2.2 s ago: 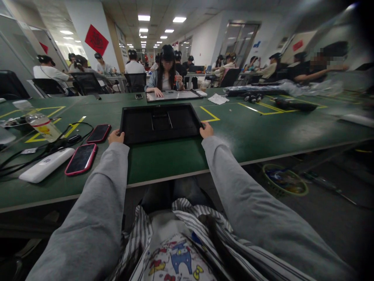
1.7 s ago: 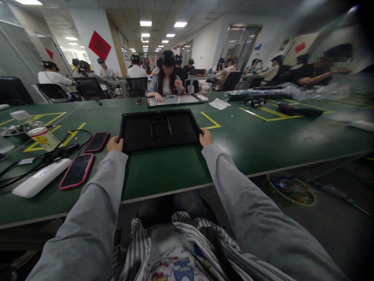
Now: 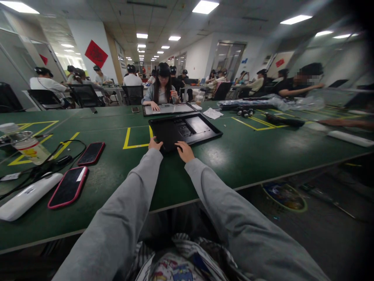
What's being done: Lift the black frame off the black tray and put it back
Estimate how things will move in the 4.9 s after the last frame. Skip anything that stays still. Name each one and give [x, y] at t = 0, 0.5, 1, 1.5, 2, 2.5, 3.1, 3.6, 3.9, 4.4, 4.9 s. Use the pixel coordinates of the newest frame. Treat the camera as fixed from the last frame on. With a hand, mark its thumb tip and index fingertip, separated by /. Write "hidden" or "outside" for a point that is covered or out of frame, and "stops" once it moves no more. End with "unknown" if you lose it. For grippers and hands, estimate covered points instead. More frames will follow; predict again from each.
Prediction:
black rectangular bezel frame: [185, 130] [160, 141] [161, 140] [162, 116] [160, 137] [160, 140] [160, 140] [160, 139] [160, 138] [159, 130] [159, 133]
black plastic tray: [185, 131] [160, 141] [160, 141] [160, 141] [160, 141] [160, 141] [160, 141] [160, 141] [160, 139] [159, 131] [159, 134]
left hand: [162, 143]/[156, 138] [122, 150]/[119, 148] [123, 154]/[118, 148] [114, 144]/[103, 134] [120, 149]/[116, 143] [121, 151]/[118, 146] [122, 152]/[117, 146] [147, 159]/[146, 155] [147, 160]/[146, 157] [150, 145]/[146, 142] [143, 141]/[138, 147]
right hand: [179, 148]/[175, 144] [199, 144]/[199, 137] [199, 143]/[198, 137] [213, 136]/[219, 126] [201, 143]/[200, 135] [199, 143]/[198, 137] [199, 143]/[199, 138] [176, 155]/[175, 150] [176, 154]/[174, 152] [167, 143]/[169, 137] [172, 139]/[173, 141]

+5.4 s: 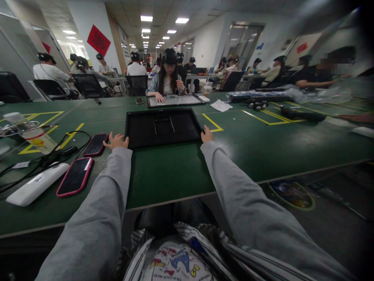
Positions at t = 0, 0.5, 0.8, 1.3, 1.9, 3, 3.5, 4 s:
black rectangular bezel frame: [164, 127] [165, 109] [165, 127] [165, 127] [164, 124] [164, 128] [164, 129] [162, 137]
left hand: [129, 138]/[128, 137] [126, 132]/[122, 128] [129, 137]/[129, 136] [128, 138]/[126, 137] [126, 134]/[125, 132] [130, 137]/[125, 136] [128, 140]/[125, 137] [121, 149]/[117, 146]
right hand: [203, 133]/[205, 126] [210, 127]/[213, 118] [205, 133]/[204, 126] [205, 131]/[203, 127] [204, 132]/[205, 126] [202, 132]/[203, 127] [204, 134]/[203, 128] [207, 141]/[207, 136]

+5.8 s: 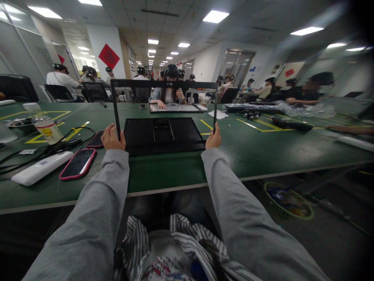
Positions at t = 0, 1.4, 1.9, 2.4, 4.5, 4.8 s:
black rectangular bezel frame: [166, 116] [164, 134] [187, 129] [188, 127] [161, 133] [161, 134]
black plastic tray: [164, 135] [163, 135] [186, 130] [187, 128] [161, 135] [161, 135]
left hand: [124, 132]/[118, 126] [125, 141]/[121, 140] [168, 140]/[162, 137] [175, 142]/[164, 135] [123, 143]/[120, 139] [123, 143]/[120, 139]
right hand: [212, 132]/[217, 122] [208, 137]/[207, 133] [188, 137]/[186, 133] [178, 143]/[177, 140] [202, 141]/[201, 134] [202, 140]/[202, 134]

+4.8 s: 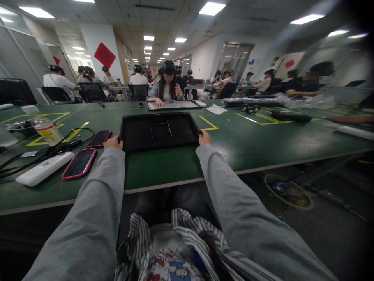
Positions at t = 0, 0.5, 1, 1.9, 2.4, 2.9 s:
black rectangular bezel frame: [160, 131] [159, 116] [158, 124] [159, 130] [159, 105] [159, 108]
left hand: [123, 141]/[120, 138] [118, 134]/[111, 126] [120, 136]/[115, 130] [122, 139]/[119, 134] [117, 132]/[106, 121] [117, 132]/[107, 121]
right hand: [201, 136]/[201, 130] [204, 131]/[206, 121] [202, 133]/[203, 125] [201, 135]/[201, 129] [206, 127]/[214, 115] [207, 128]/[213, 116]

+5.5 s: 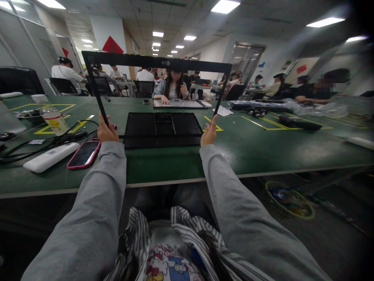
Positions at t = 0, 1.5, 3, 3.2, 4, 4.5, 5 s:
black rectangular bezel frame: [160, 98] [164, 106] [165, 127] stops
right hand: [204, 127]/[212, 114] [211, 127]/[217, 117] [205, 135]/[205, 128] [204, 136]/[204, 129] stops

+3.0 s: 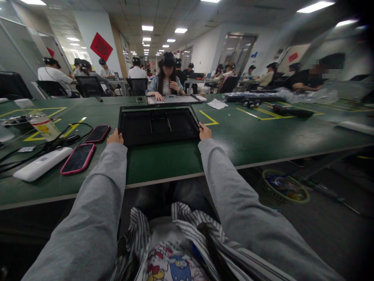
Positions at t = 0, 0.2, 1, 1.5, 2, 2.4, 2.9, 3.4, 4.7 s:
left hand: [122, 135]/[117, 130] [122, 137]/[118, 132] [123, 134]/[118, 133] [122, 136]/[117, 133] [122, 136]/[117, 133] [123, 136]/[118, 133] [129, 127]/[118, 116] [152, 147]/[150, 139] [143, 128]/[142, 138]
right hand: [201, 130]/[200, 123] [200, 131]/[199, 124] [201, 129]/[200, 125] [200, 129]/[201, 126] [200, 129]/[201, 126] [200, 131]/[201, 127] [201, 122]/[210, 113] [173, 144]/[172, 138] [175, 122]/[176, 132]

